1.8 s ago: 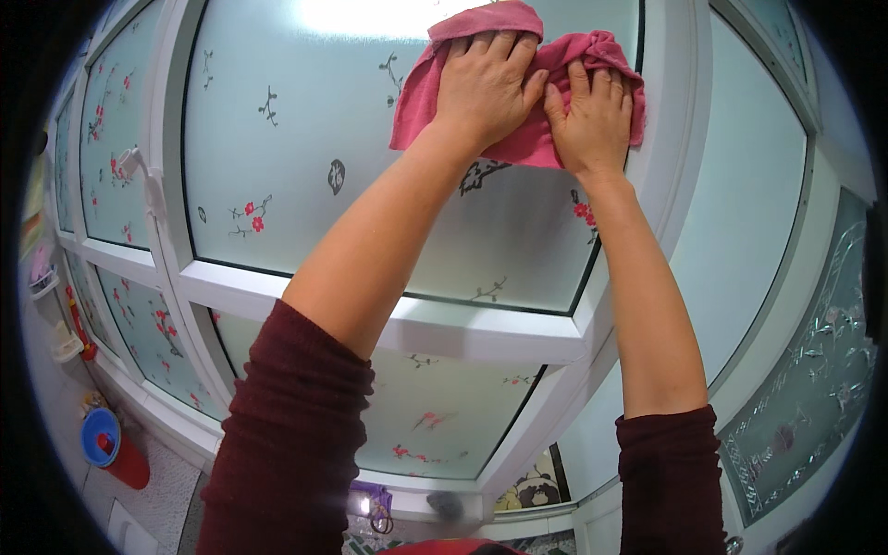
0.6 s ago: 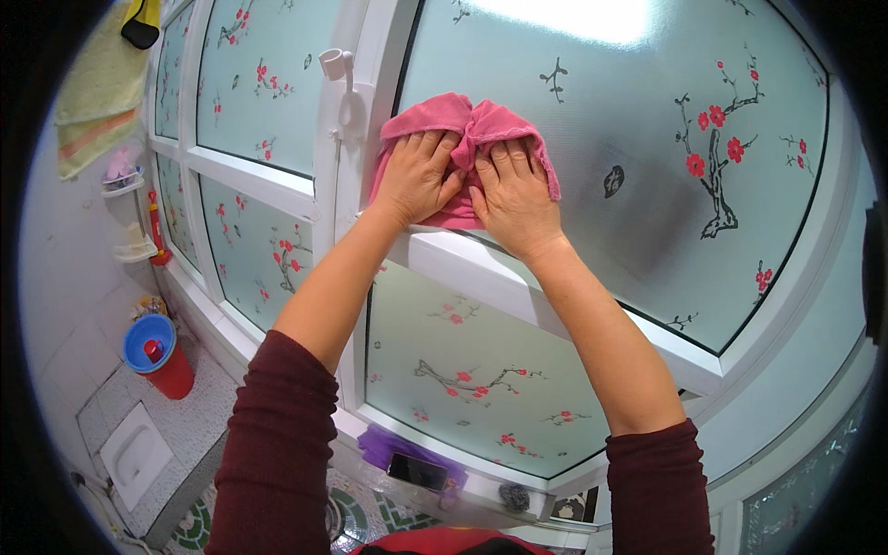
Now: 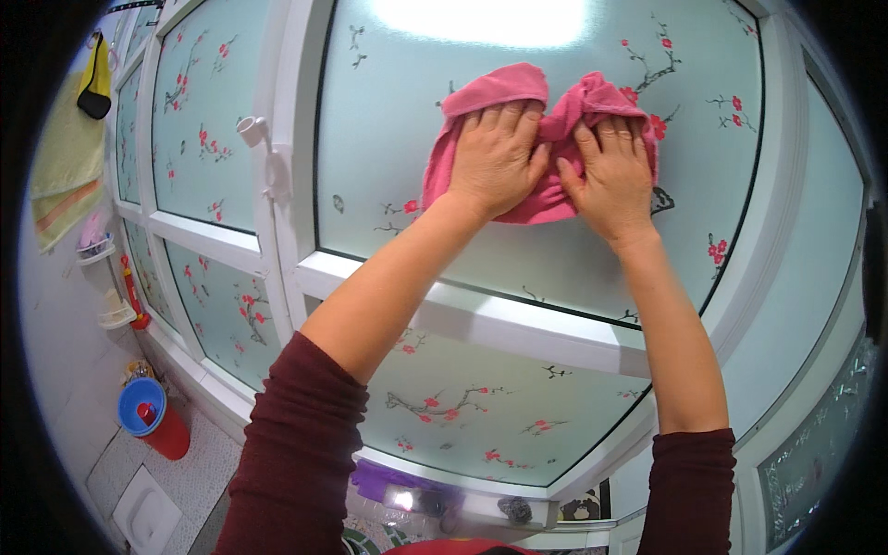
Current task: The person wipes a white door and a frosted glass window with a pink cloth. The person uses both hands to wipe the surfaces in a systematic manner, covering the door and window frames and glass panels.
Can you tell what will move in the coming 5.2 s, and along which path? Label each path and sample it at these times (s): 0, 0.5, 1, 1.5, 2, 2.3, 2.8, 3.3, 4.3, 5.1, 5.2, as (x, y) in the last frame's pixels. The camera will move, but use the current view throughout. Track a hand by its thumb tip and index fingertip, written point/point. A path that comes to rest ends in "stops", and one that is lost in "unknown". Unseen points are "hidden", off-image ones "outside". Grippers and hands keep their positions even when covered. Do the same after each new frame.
pink cloth: (547, 142) (684, 156) (682, 133) (556, 77) (402, 68) (385, 118) (369, 215) (385, 258) (630, 341) (350, 263) (370, 271)
left hand: (546, 146)/(541, 99) (688, 160)/(691, 120) (688, 148)/(691, 106) (559, 86)/(545, 36) (398, 73)/(378, 34) (385, 132)/(369, 91) (361, 242)/(355, 193) (379, 286)/(373, 253) (619, 365)/(637, 330) (340, 292)/(335, 256) (360, 302)/(351, 265)
right hand: (564, 160)/(578, 121) (693, 172)/(708, 143) (694, 131)/(714, 115) (575, 66)/(594, 39) (411, 57)/(422, 26) (389, 126)/(398, 96) (384, 238)/(380, 207) (404, 288)/(401, 272) (630, 370)/(648, 342) (353, 302)/(356, 283) (373, 311)/(374, 294)

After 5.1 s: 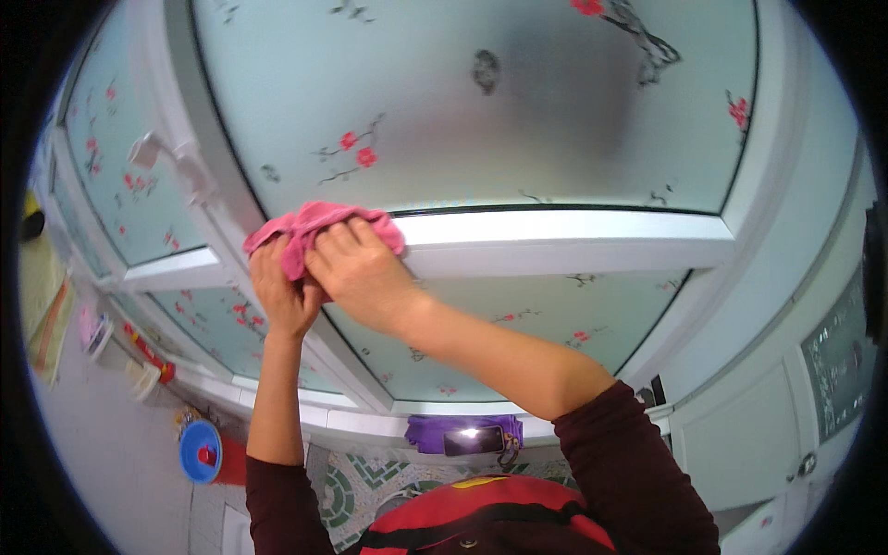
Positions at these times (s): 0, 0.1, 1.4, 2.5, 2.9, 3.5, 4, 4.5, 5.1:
pink cloth: (308, 234) (332, 233) (595, 277) (525, 336) (385, 282) (427, 337) (414, 363) (513, 356) (576, 356)
left hand: (311, 269)/(289, 234) (336, 271)/(309, 236) (564, 302)/(586, 281) (530, 356)/(515, 340) (409, 301)/(374, 290) (453, 355)/(435, 348) (432, 370)/(414, 370) (524, 362)/(510, 365) (588, 360)/(588, 358)
right hand: (326, 276)/(321, 254) (351, 277)/(345, 259) (604, 297)/(604, 276) (548, 346)/(537, 338) (416, 298)/(396, 286) (444, 350)/(427, 344) (432, 370)/(415, 368) (538, 365)/(520, 362) (595, 368)/(584, 364)

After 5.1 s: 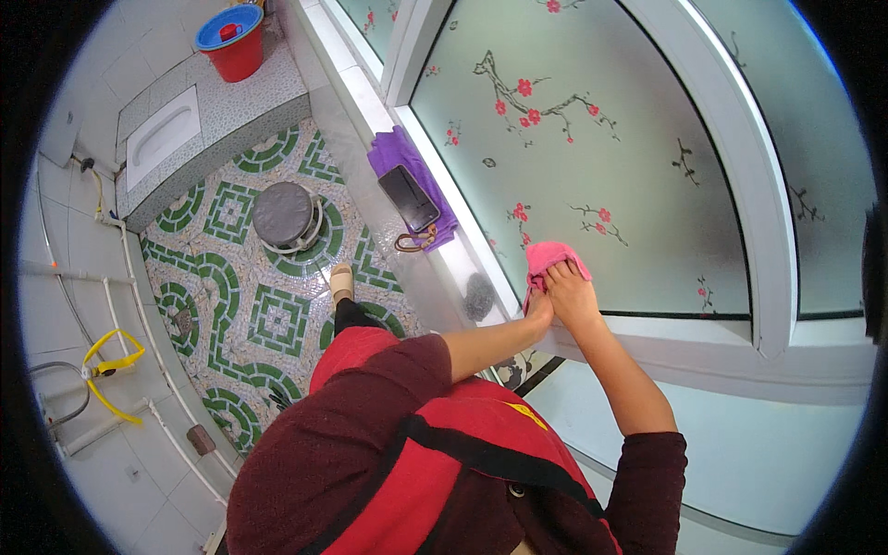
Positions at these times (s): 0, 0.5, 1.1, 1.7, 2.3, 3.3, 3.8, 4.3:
pink cloth: (551, 264) (490, 177) (432, 113) (477, 198) (542, 268) (537, 148) outside (536, 11)
left hand: (550, 282)/(550, 284) (485, 191)/(492, 195) (430, 122)/(431, 116) (479, 208)/(476, 197) (533, 277)/(543, 275) (529, 163)/(512, 139) (512, 27)/(497, 3) (513, 48)/(513, 26)
right hand: (551, 288)/(548, 274) (494, 194)/(491, 182) (440, 127)/(436, 115) (490, 223)/(483, 209) (535, 291)/(535, 275) (537, 169)/(536, 152) (523, 6)/outside (522, 30)/(526, 17)

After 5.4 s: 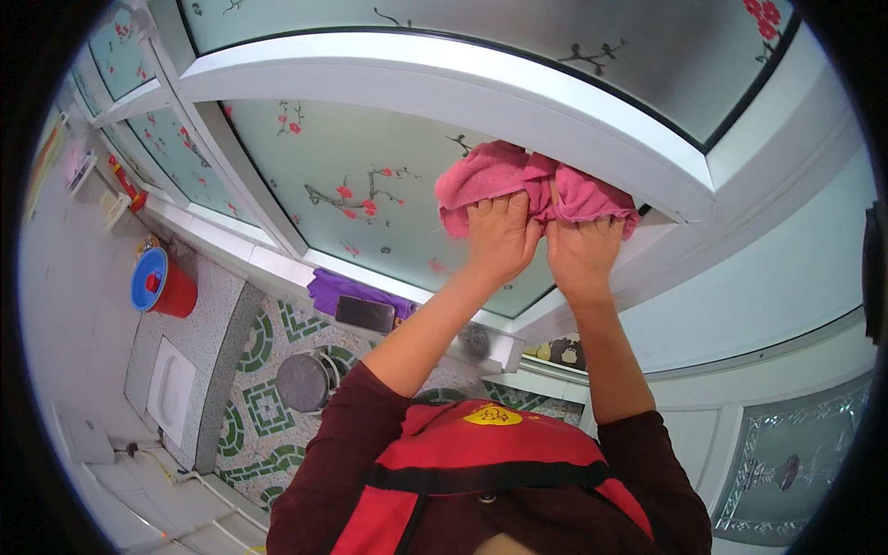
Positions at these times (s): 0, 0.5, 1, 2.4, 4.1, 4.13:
pink cloth: (538, 191) (548, 233) (585, 294) (506, 323) (593, 252) (602, 247)
left hand: (534, 218)/(524, 175) (557, 263)/(557, 224) (574, 309)/(579, 279) (515, 344)/(507, 333) (594, 305)/(593, 274) (603, 301)/(602, 268)
right hand: (552, 216)/(558, 184) (552, 274)/(558, 239) (580, 307)/(582, 287) (513, 345)/(500, 325) (610, 287)/(601, 274) (622, 281)/(610, 264)

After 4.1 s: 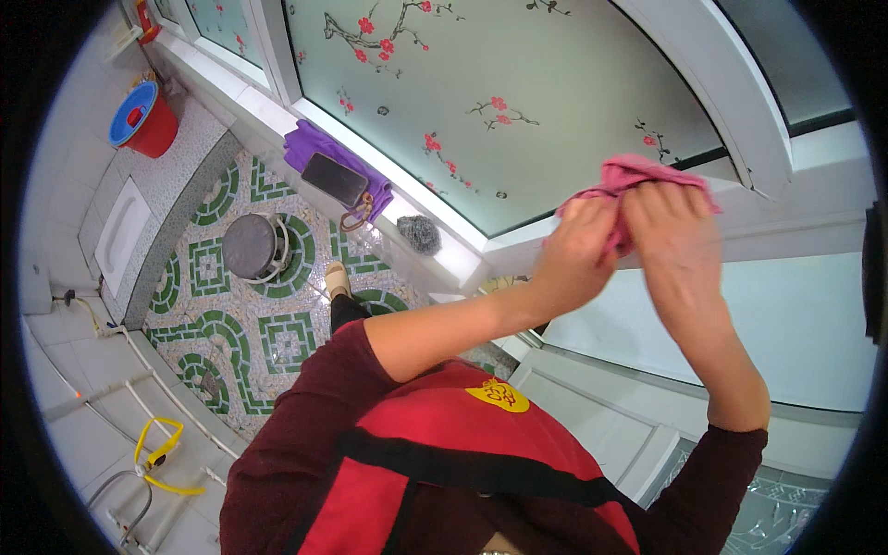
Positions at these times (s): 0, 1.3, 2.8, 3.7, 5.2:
pink cloth: (630, 186) (555, 252) (493, 277) (401, 211) outside
left hand: (604, 248)/(620, 210) (520, 270)/(546, 238) (486, 260)/(488, 248) (388, 178)/(394, 157) (202, 8)/outside
right hand: (640, 231)/(635, 205) (549, 267)/(555, 246) (493, 290)/(495, 279) (410, 250)/(407, 228) outside

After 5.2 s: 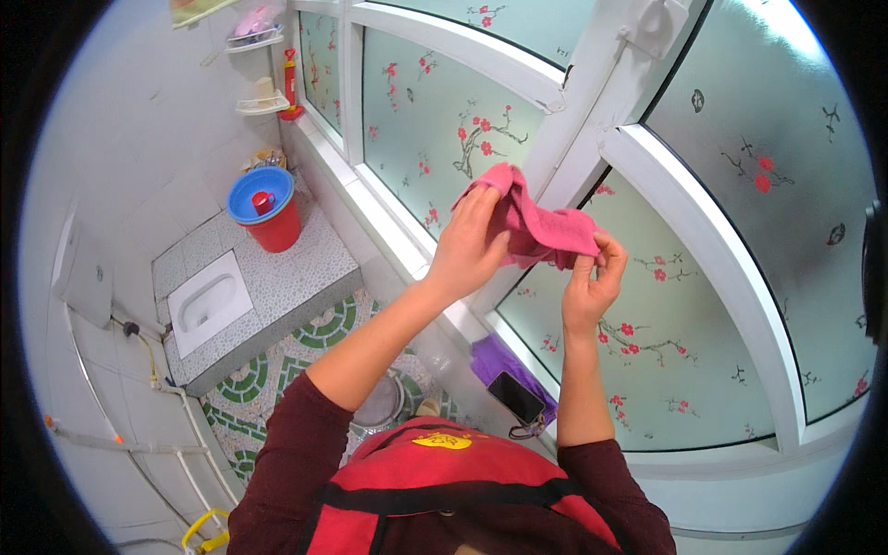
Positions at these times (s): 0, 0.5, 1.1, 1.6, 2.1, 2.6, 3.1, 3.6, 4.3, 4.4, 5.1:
pink cloth: (531, 226) (533, 214) (546, 196) (616, 73) (617, 67) (618, 152) (681, 169) (608, 158) (525, 245) (523, 249) (514, 266)
left hand: (503, 236)/(496, 187) (541, 227)/(534, 194) (547, 213)/(554, 186) (601, 104)/(622, 74) (601, 100)/(618, 65) (583, 180)/(610, 156) (650, 190)/(670, 171) (573, 183)/(598, 164) (503, 256)/(524, 245) (503, 259)/(524, 245) (499, 302)/(496, 270)
right hand: (585, 248)/(594, 237) (525, 242)/(521, 221) (532, 220)/(537, 199) (593, 109)/(631, 85) (602, 102)/(633, 67) (598, 180)/(634, 153) (669, 194)/(696, 171) (593, 175)/(620, 144) (508, 256)/(516, 237) (509, 263)/(516, 241) (506, 287)/(490, 259)

